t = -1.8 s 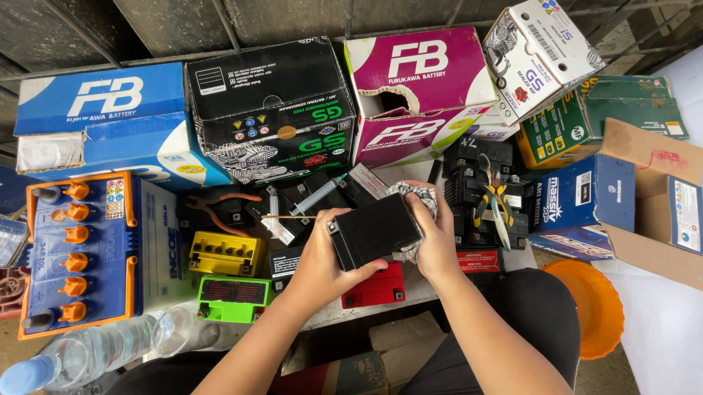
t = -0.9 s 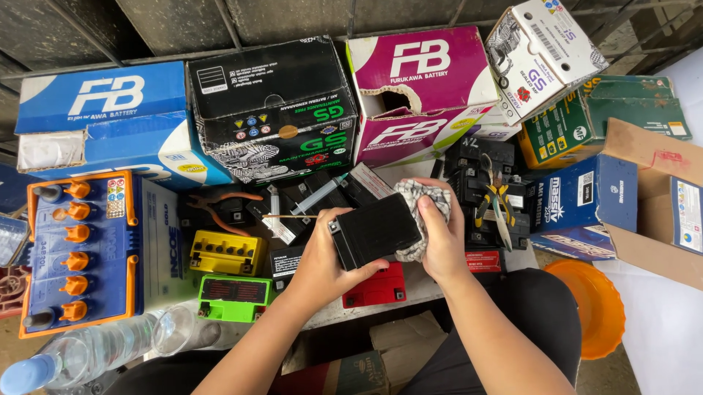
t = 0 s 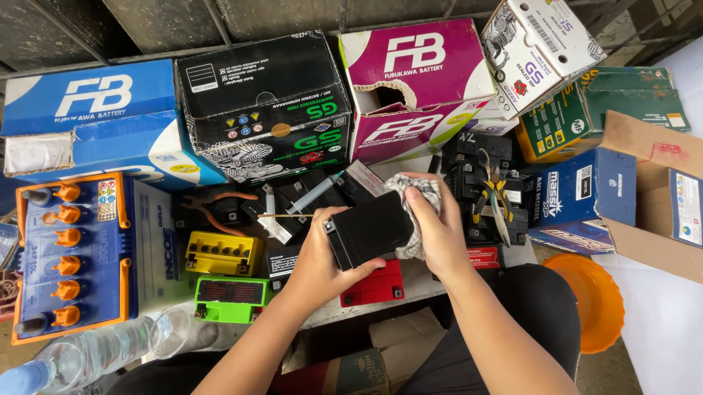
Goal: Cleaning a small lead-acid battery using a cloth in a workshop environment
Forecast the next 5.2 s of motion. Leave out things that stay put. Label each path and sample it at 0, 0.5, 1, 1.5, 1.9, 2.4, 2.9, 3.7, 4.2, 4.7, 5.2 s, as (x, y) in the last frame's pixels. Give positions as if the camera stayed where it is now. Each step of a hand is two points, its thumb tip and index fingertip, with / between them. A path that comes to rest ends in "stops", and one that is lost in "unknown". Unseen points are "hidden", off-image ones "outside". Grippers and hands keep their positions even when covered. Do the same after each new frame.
small black lead-acid battery: (369, 229) (367, 230) (365, 228) (366, 229) (361, 230) (370, 230) (369, 229) (370, 223) (357, 211) (365, 218) (364, 220)
black and white checkered cloth: (417, 208) (384, 228) (382, 251) (382, 244) (342, 239) (361, 244) (410, 219) (427, 215) (449, 201) (416, 218) (415, 216)
left hand: (379, 262)/(340, 210) (375, 263)/(346, 211) (375, 262)/(347, 210) (371, 260)/(347, 212) (363, 251)/(350, 215) (370, 257)/(349, 210) (380, 260)/(345, 209) (381, 261)/(343, 204) (357, 223)/(323, 183) (364, 217)/(334, 185) (361, 210)/(317, 167)
right hand: (405, 194)/(400, 178) (371, 237)/(372, 208) (380, 251)/(383, 223) (368, 241)/(371, 216) (340, 236)/(332, 211) (360, 239)/(359, 213) (401, 208)/(400, 191) (420, 199)/(425, 187) (456, 184)/(455, 170) (408, 192)/(399, 175) (399, 194)/(391, 176)

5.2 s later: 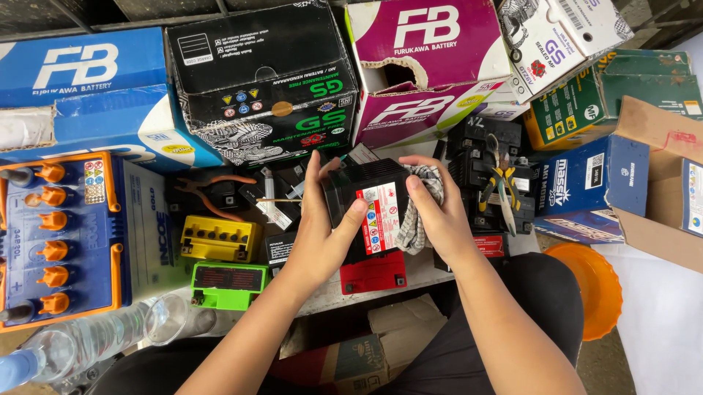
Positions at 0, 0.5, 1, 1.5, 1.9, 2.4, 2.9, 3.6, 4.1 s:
black and white checkered cloth: (421, 206) (421, 208) (419, 215) (422, 216) (421, 215) (393, 207) (383, 205) (380, 205) (365, 252)
left hand: (365, 199)/(317, 152) (359, 193)/(342, 170) (363, 190)/(349, 181) (365, 188)/(352, 177) (365, 193)/(352, 180) (350, 195)/(351, 168) (348, 196)/(352, 172) (354, 197)/(354, 175) (346, 196)/(355, 178)
right hand: (405, 182)/(396, 163) (396, 180)/(391, 169) (403, 181)/(401, 179) (400, 183)/(401, 182) (404, 183)/(406, 179) (380, 209)/(387, 186) (373, 192)/(380, 172) (372, 188)/(380, 171) (359, 256)/(352, 231)

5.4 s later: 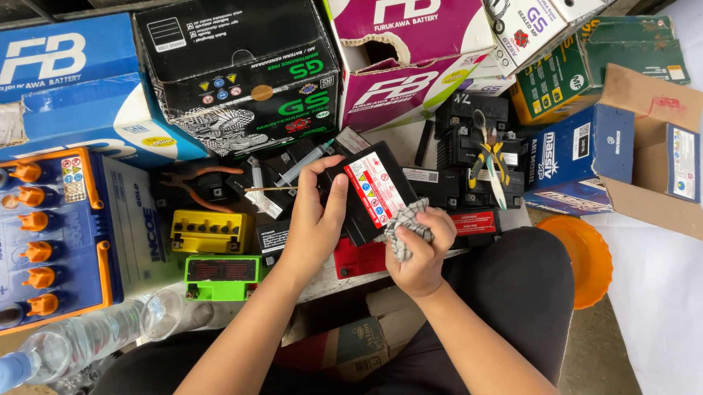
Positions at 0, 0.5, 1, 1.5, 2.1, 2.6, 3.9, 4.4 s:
small black lead-acid battery: (369, 194) (368, 192) (375, 191) (374, 192) (377, 205) (390, 215) (385, 208) (387, 205)
black and white checkered cloth: (406, 227) (417, 223) (435, 203) (428, 209) (437, 232) (450, 232) (415, 211) (434, 212)
left hand: (340, 179)/(338, 159) (342, 179)/(338, 155) (342, 181)/(344, 150) (391, 254)/(350, 157) (385, 247)/(364, 180) (382, 224)/(368, 186) (390, 244)/(373, 184) (392, 245)/(372, 186)
right hand: (393, 231)/(401, 232) (401, 224)/(415, 221) (435, 197)/(443, 187) (430, 190)/(423, 180) (436, 218)/(432, 199) (448, 225)/(455, 203) (402, 214)/(406, 188) (418, 212)/(421, 190)

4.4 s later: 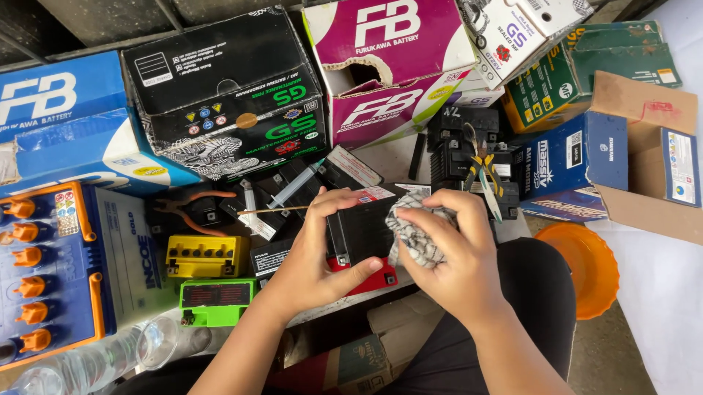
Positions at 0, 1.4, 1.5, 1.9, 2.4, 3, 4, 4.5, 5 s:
small black lead-acid battery: (371, 225) (378, 225) (377, 224) (372, 224) (373, 228) (373, 228) (371, 221) (364, 208) (368, 203)
black and white checkered cloth: (418, 230) (461, 220) (453, 226) (427, 225) (363, 249) (354, 260) (407, 241) (402, 225) (414, 228)
left hand: (378, 265)/(355, 206) (378, 266)/(355, 207) (379, 267)/(356, 207) (376, 261)/(353, 201) (366, 261)/(356, 204) (364, 254)/(352, 206) (377, 260)/(350, 194) (373, 246)/(344, 184) (374, 242)/(340, 184)
right hand: (404, 231)/(404, 209) (445, 210)/(452, 192) (435, 221)/(443, 201) (411, 213)/(417, 192) (360, 258)/(345, 238) (355, 264)/(338, 243) (394, 233)/(397, 213) (391, 221)/(394, 197) (407, 199)/(412, 183)

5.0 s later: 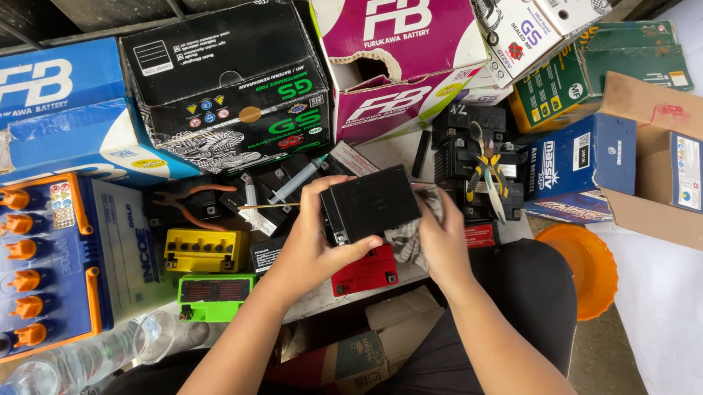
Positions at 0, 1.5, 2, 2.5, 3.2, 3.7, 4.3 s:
small black lead-acid battery: (370, 204) (372, 212) (378, 213) (396, 208) (367, 221) stops
black and white checkered cloth: (416, 230) (415, 217) (438, 216) (440, 217) (381, 230) (341, 232) (329, 242)
left hand: (376, 244)/(342, 185) (378, 247)/(341, 186) (388, 250)/(368, 178) (400, 232)/(396, 179) (359, 261)/(331, 190) (353, 253)/(335, 199) (351, 252)/(334, 204)
right hand: (410, 201)/(416, 184) (412, 187)/(403, 177) (446, 194)/(443, 172) (437, 205)/(434, 183) (367, 225)/(371, 200) (344, 229)/(341, 199) (322, 240)/(313, 220)

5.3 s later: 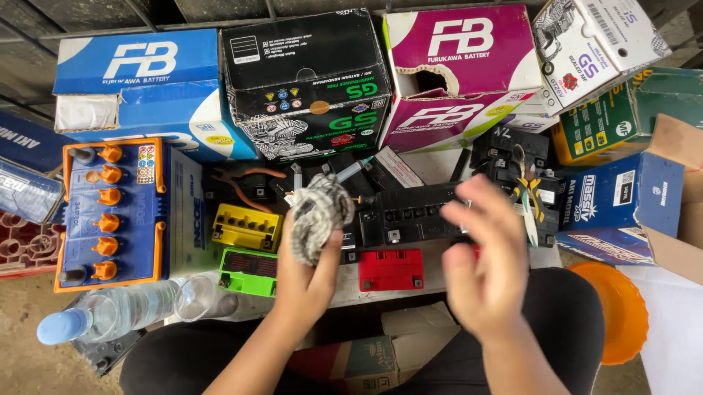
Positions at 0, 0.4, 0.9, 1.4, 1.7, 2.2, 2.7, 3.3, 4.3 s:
black and white checkered cloth: (319, 216) (357, 234) (334, 243) (313, 240) (309, 238) (316, 239) (319, 236) (322, 239) (300, 242)
black battery cap strip: (460, 166) (460, 166) (460, 166) (460, 166) (460, 166) hidden hidden (466, 207) (473, 189)
left hand: (340, 237)/(327, 205) (373, 246)/(365, 224) (341, 270)/(326, 228) (338, 268)/(312, 225) (320, 263)/(316, 223) (329, 256)/(333, 222) (344, 243)/(333, 219) (352, 251)/(334, 220) (237, 215)/(236, 197)
right hand: (452, 248)/(441, 208) (473, 185)/(439, 172) (472, 188)/(441, 183) (534, 173)/(529, 160) (475, 176)/(466, 163) (457, 184)/(450, 181) (464, 174)/(458, 166) (478, 214)/(462, 204) (480, 190)/(472, 176)

